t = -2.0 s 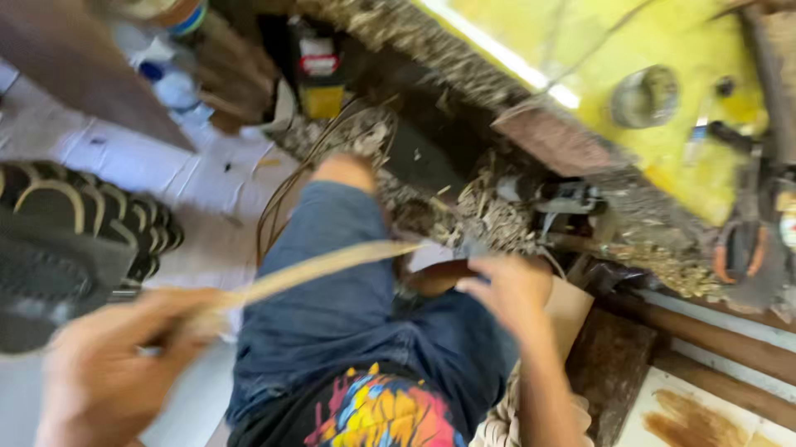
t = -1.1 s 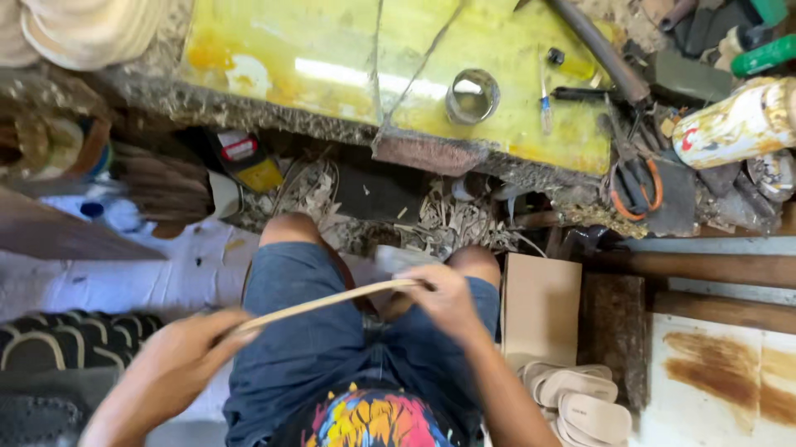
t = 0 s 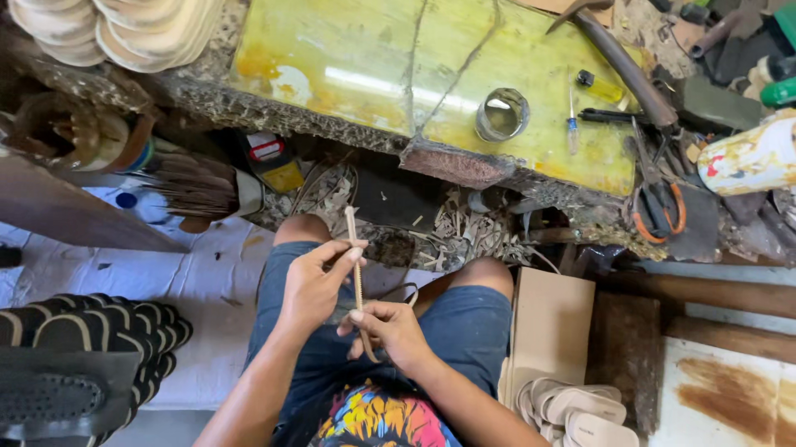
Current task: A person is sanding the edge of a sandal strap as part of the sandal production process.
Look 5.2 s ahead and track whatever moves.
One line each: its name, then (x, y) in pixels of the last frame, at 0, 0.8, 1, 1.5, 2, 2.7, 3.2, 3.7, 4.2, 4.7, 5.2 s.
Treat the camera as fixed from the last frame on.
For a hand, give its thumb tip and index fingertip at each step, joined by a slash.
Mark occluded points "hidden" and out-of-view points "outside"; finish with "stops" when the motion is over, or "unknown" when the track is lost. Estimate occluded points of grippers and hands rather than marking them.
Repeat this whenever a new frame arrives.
long tan serrated sandal strap: (358, 283) (383, 270) (382, 257) (405, 244) (395, 244) (414, 252) (406, 250) (399, 256) (397, 236) (412, 207) (412, 202)
flat gray rectangular block: (436, 244) (498, 209) (524, 196) (521, 99) (574, 88) (457, 200) (444, 229) (437, 274) (427, 303) (415, 257) (555, 109)
left hand: (354, 252)/(366, 247) (384, 252)/(384, 253) (382, 242)/(384, 241) (403, 220)/(410, 220) (393, 228)/(391, 209) (414, 235)/(410, 212) (399, 231)/(399, 210) (393, 235)/(394, 215) (389, 209)/(390, 192) (406, 215)/(409, 198) (408, 212)/(407, 201)
right hand: (351, 313)/(344, 330) (497, 218)/(490, 216) (520, 206)/(529, 200) (511, 98)/(532, 108) (581, 79)/(589, 86) (461, 196)/(457, 208) (445, 225)/(448, 236) (435, 272)/(441, 282) (431, 285)/(418, 258) (420, 248)/(417, 250) (560, 99)/(560, 101)

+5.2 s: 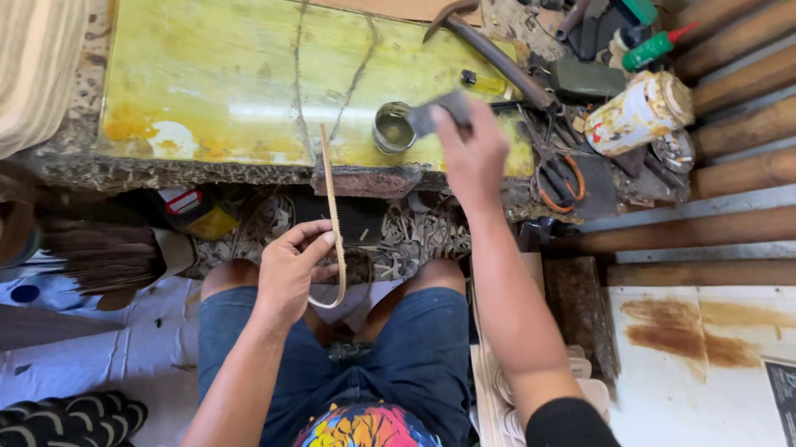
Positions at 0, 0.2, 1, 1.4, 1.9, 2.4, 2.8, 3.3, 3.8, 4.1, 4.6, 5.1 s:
long tan serrated sandal strap: (336, 226) (336, 226) (344, 226) (343, 227) (343, 227) (336, 215) (330, 206) (320, 203) (323, 202) (333, 206) (346, 218) (376, 228)
flat gray rectangular block: (439, 114) (415, 110) (372, 191) (377, 225) (383, 251) (386, 264) (360, 297) (378, 243) (364, 214) (378, 221) (391, 223) (424, 244)
left hand: (333, 237)/(331, 226) (331, 236)/(331, 224) (341, 234)/(337, 217) (338, 235)/(335, 216) (338, 231)/(334, 213) (330, 211)/(326, 196) (307, 181)/(307, 168) (334, 238)/(332, 222) (336, 238)/(335, 220) (345, 241)/(344, 222) (355, 250)/(351, 229) (383, 257)/(379, 233)
right hand: (440, 105)/(443, 106) (400, 109)/(414, 102) (375, 187)/(379, 192) (379, 221)/(385, 224) (386, 247)/(389, 251) (393, 254)/(378, 253) (368, 275)/(356, 286) (395, 232)/(381, 233) (377, 199)/(370, 207) (395, 209)/(383, 217) (409, 213)/(397, 219) (439, 233)/(429, 237)

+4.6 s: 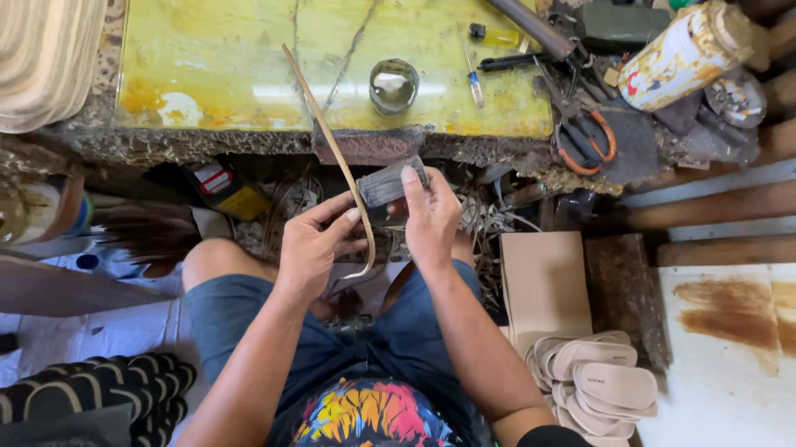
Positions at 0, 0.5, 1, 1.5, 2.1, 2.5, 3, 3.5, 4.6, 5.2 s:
long tan serrated sandal strap: (348, 180) (378, 189) (422, 190) (394, 188) (346, 154) (347, 133) (347, 133) (337, 129) (341, 141) (334, 153)
flat gray rectangular block: (391, 183) (426, 204) (489, 244) (494, 243) (467, 136) (417, 55) (397, 153) (387, 161) (395, 189) (393, 190)
left hand: (358, 212)/(355, 192) (386, 219)/(383, 196) (427, 208)/(421, 184) (399, 203)/(393, 178) (360, 192)/(353, 171) (357, 180)/(354, 166) (354, 165)/(351, 153) (348, 166)/(343, 153) (340, 148)/(332, 135) (348, 184)/(346, 178)
right hand: (409, 171)/(398, 179) (440, 191)/(431, 197) (503, 234)/(490, 235) (501, 250)/(498, 247) (468, 141)/(475, 149) (409, 64)/(422, 56) (397, 154)/(399, 153) (390, 158)/(391, 156) (392, 191)/(395, 187) (394, 193)/(400, 186)

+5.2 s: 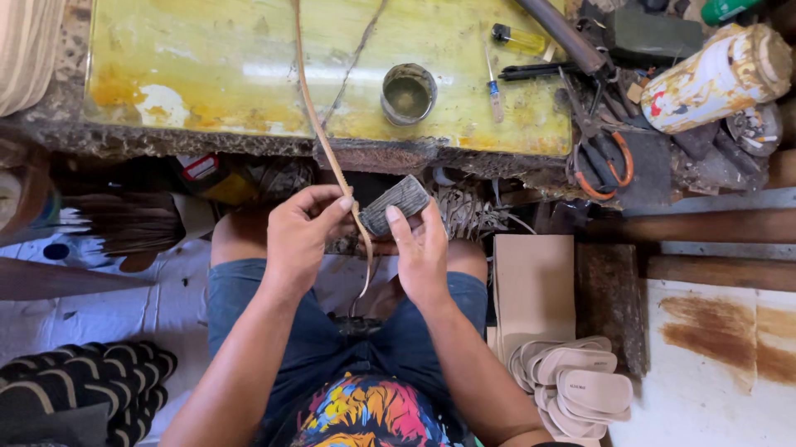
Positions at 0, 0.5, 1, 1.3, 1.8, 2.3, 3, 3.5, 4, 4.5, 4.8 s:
long tan serrated sandal strap: (333, 164) (338, 149) (330, 138) (333, 141) (340, 144) (344, 149) (341, 149) (324, 141) (328, 157) (330, 155) (319, 154)
flat gray rectangular block: (394, 206) (398, 200) (421, 74) (459, 77) (397, 182) (397, 197) (397, 213) (386, 195) (378, 205) (384, 201) (383, 218)
left hand: (347, 199)/(345, 190) (357, 205)/(352, 189) (347, 190)/(344, 178) (344, 189)/(342, 177) (351, 187)/(348, 174) (353, 188)/(349, 173) (332, 146)/(327, 133) (301, 74)/(303, 57) (342, 207)/(336, 198) (336, 194)/(337, 190) (324, 183)/(324, 179)
right hand: (396, 210)/(402, 202) (399, 203)/(403, 198) (415, 84)/(433, 84) (459, 84)/(462, 76) (396, 182)/(399, 179) (397, 198)/(398, 196) (396, 216)/(399, 214) (385, 200)/(391, 179) (373, 208)/(378, 202) (383, 206)/(390, 192) (389, 219)/(391, 209)

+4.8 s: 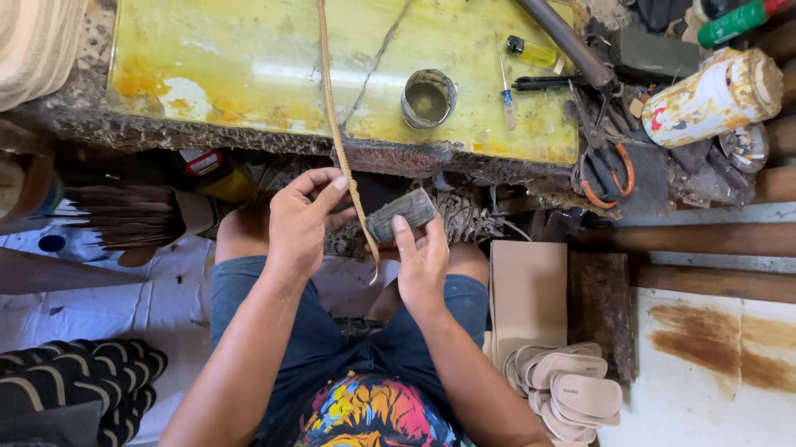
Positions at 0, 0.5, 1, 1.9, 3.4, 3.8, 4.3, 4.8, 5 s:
long tan serrated sandal strap: (341, 151) (345, 153) (345, 158) (337, 146) (348, 159) (343, 181) (339, 161) (331, 151) (328, 150)
flat gray rectangular block: (400, 216) (405, 225) (398, 215) (493, 90) (402, 235) (407, 240) (402, 221) (399, 202) (391, 197)
left hand: (344, 180)/(343, 176) (331, 134)/(329, 131) (364, 219)/(357, 206) (346, 195)/(347, 192) (335, 141)/(331, 134) (344, 165)/(333, 152) (351, 183)/(348, 175) (341, 173)/(339, 163) (335, 168)/(334, 158)
right hand: (407, 218)/(408, 208) (409, 228)/(414, 220) (395, 219)/(401, 209) (487, 98)/(498, 74) (399, 237)/(398, 232) (404, 244)/(406, 240) (400, 222)/(400, 219) (400, 205)/(404, 197) (396, 199)/(401, 193)

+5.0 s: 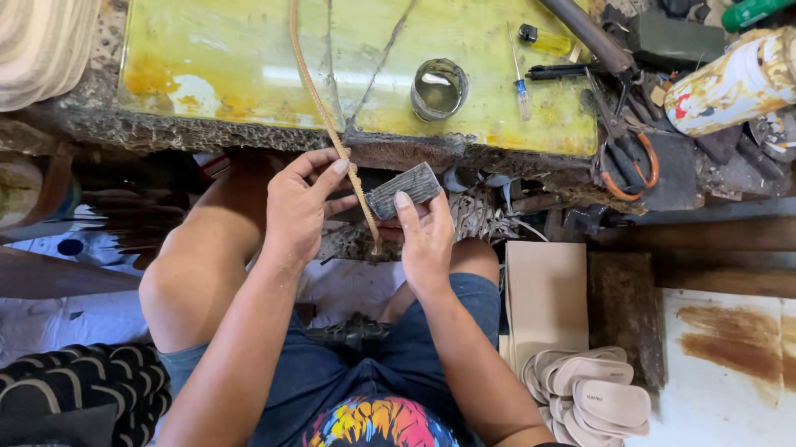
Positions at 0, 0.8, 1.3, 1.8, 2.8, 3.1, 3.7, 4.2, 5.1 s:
long tan serrated sandal strap: (337, 144) (332, 145) (332, 141) (317, 122) (322, 131) (323, 130) (321, 140) (318, 144) (302, 156)
flat gray rectangular block: (402, 191) (402, 211) (403, 215) (490, 95) (402, 192) (399, 195) (403, 228) (404, 251) (416, 224)
left hand: (344, 162)/(343, 153) (336, 156)/(334, 146) (354, 212)/(354, 202) (346, 186)/(344, 178) (345, 180)/(342, 173) (344, 180)/(341, 174) (327, 163)/(322, 155) (307, 136)/(300, 128) (255, 124)/(256, 116)
right hand: (408, 193)/(412, 187) (412, 214)/(416, 203) (402, 218)/(409, 205) (484, 98)/(498, 113) (405, 190)/(403, 187) (401, 198)/(402, 192) (404, 231)/(404, 225) (404, 256)/(405, 248) (417, 232)/(418, 230)

